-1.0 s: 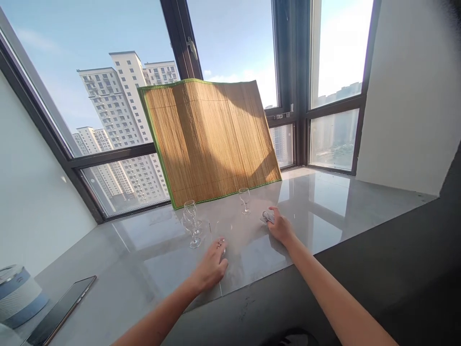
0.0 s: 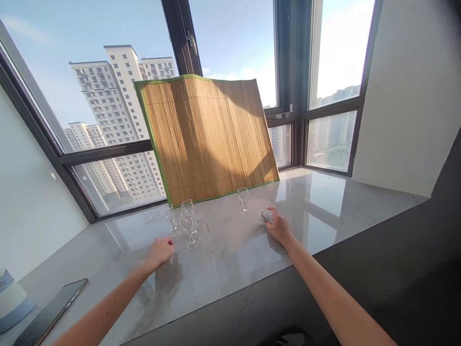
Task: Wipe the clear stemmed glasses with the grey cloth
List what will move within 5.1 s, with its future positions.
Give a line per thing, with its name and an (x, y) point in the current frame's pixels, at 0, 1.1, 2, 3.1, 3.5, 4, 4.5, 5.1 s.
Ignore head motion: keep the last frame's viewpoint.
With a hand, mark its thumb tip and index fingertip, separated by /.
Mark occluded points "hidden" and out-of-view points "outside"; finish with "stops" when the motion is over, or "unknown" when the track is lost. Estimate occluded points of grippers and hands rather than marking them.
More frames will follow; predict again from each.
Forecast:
grey cloth: (267, 216) (267, 216) (268, 216) (268, 216) (268, 215) (255, 214) (230, 218) (242, 221)
clear stemmed glass: (243, 200) (202, 241) (173, 227) stops
clear stemmed glass: (190, 232) (190, 232) (190, 232) (189, 229) (218, 223) (213, 211) (221, 219) (231, 229)
left hand: (172, 248)/(175, 249) (200, 277)/(208, 251) (177, 246)/(182, 232) (194, 243)/(192, 242) (216, 233)/(216, 237) (214, 222)/(216, 225) unknown
right hand: (269, 220)/(268, 209) (270, 220)/(269, 209) (270, 220)/(269, 210) (270, 220)/(269, 210) (269, 220)/(269, 209) (257, 218)/(254, 201) (238, 228)/(226, 205) (250, 226)/(242, 211)

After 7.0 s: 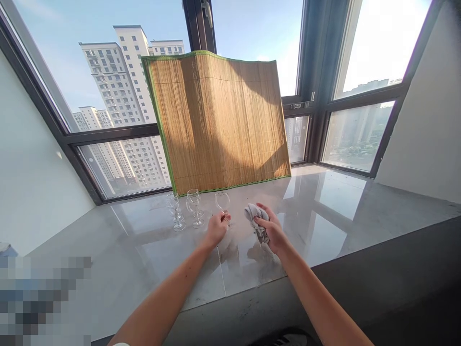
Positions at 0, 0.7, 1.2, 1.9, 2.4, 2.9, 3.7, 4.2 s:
clear stemmed glass: (223, 205) (225, 208) (233, 204) stops
clear stemmed glass: (194, 210) (194, 210) (194, 210) (193, 209) (229, 214) (237, 223) (242, 218) (244, 215)
left hand: (230, 215)/(229, 222) (229, 220)/(230, 218) (230, 226)/(236, 221) (201, 212)/(188, 209) (227, 219)/(228, 217) (230, 225)/(233, 223) (234, 217)/(234, 213) (232, 221)/(235, 221)

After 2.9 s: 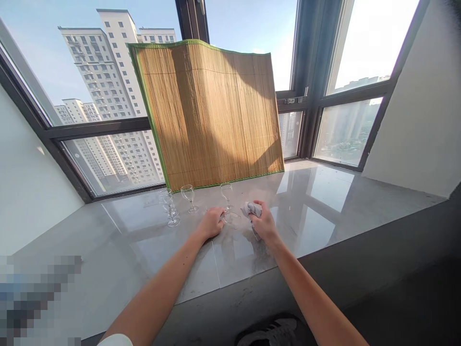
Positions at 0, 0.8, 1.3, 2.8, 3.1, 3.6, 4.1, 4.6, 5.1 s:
grey cloth: (252, 210) (251, 210) (253, 208) (251, 221) (257, 211) stops
clear stemmed glass: (231, 217) (236, 212) (237, 210) (217, 199) (229, 208) (228, 204) (231, 202) stops
left hand: (224, 219)/(228, 217) (228, 211)/(228, 207) (226, 215)/(229, 215) (231, 207)/(231, 212) (236, 216)/(233, 222) (231, 218)/(226, 220) (232, 227)/(238, 220) (234, 226)/(237, 215) (192, 201)/(190, 198)

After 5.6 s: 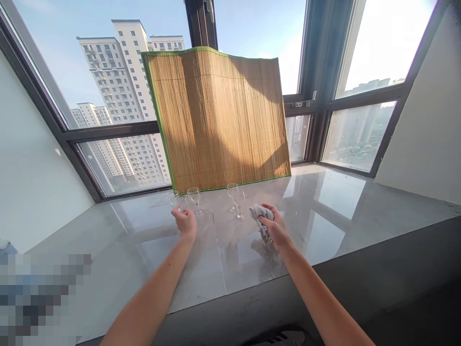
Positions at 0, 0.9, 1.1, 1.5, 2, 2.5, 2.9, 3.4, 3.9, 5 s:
grey cloth: (262, 218) (262, 213) (253, 223) (260, 222) (251, 226) (257, 234) (268, 215) (269, 215) (271, 215) (240, 227)
clear stemmed glass: (180, 207) (242, 214) (244, 221) (247, 219) (243, 233) (225, 209) (236, 216) (242, 216) stops
clear stemmed glass: (194, 201) (194, 201) (194, 201) (194, 201) (194, 201) (194, 201) (194, 201) (194, 201) (193, 200) (230, 222)
left hand: (190, 210)/(181, 203) (234, 225)/(239, 209) (233, 226)/(240, 212) (238, 227)/(243, 213) (250, 225)/(245, 218) (239, 213)/(234, 212) (241, 219)/(236, 219) (244, 226)/(243, 220) (197, 207)/(189, 204) (229, 219)/(236, 216)
right hand: (259, 215)/(261, 206) (261, 217)/(270, 198) (256, 225)/(254, 203) (257, 221)/(257, 200) (248, 229)/(246, 209) (249, 231)/(246, 212) (265, 211)/(270, 202) (265, 211)/(271, 204) (268, 215)/(271, 207) (245, 232)/(236, 219)

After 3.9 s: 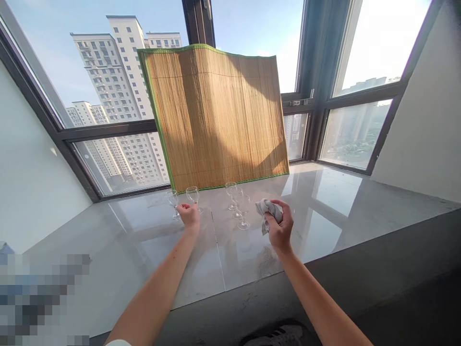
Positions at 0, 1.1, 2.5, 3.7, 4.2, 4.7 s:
grey cloth: (269, 212) (239, 224) (271, 204) (265, 225) (263, 229) (239, 235)
clear stemmed glass: (174, 204) (174, 204) (174, 204) (173, 199) (176, 202) (222, 216)
clear stemmed glass: (192, 199) (229, 220) (223, 208) (220, 201) stops
left hand: (196, 205)/(188, 203) (228, 217)/(235, 214) (225, 207)/(226, 207) (183, 206)/(169, 201) (183, 207)/(184, 207) (218, 222)/(222, 218)
right hand: (266, 213)/(270, 204) (244, 229)/(235, 216) (267, 205)/(272, 187) (272, 226)/(278, 213) (272, 233)/(266, 215) (250, 240)/(238, 225)

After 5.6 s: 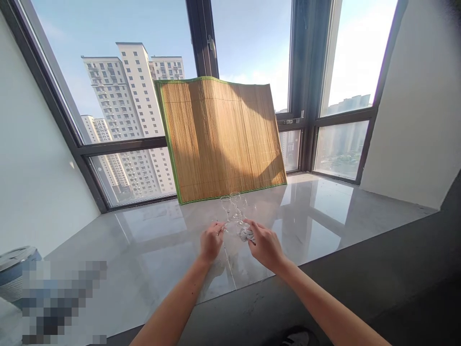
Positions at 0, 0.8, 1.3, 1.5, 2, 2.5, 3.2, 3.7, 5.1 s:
grey cloth: (247, 234) (251, 219) (248, 226) (275, 213) (277, 225) stops
clear stemmed glass: (232, 225) (221, 224) (217, 221) (225, 219) (226, 214) (227, 214) (225, 215) (191, 217) (190, 216)
clear stemmed glass: (249, 219) (249, 219) (249, 219) (249, 219) (249, 219) (249, 219) (249, 219) (249, 219) (193, 227)
left hand: (222, 228)/(227, 224) (229, 227)/(232, 227) (228, 224)/(229, 226) (234, 227)/(234, 230) (234, 229)/(227, 217) (216, 223)/(217, 222) (235, 238)/(235, 231) (207, 232)/(202, 229) (200, 241)/(199, 242)
right hand: (254, 240)/(244, 222) (249, 221)/(253, 207) (249, 231)/(253, 216) (275, 217)/(281, 205) (281, 228)/(281, 218) (282, 227)/(283, 218) stops

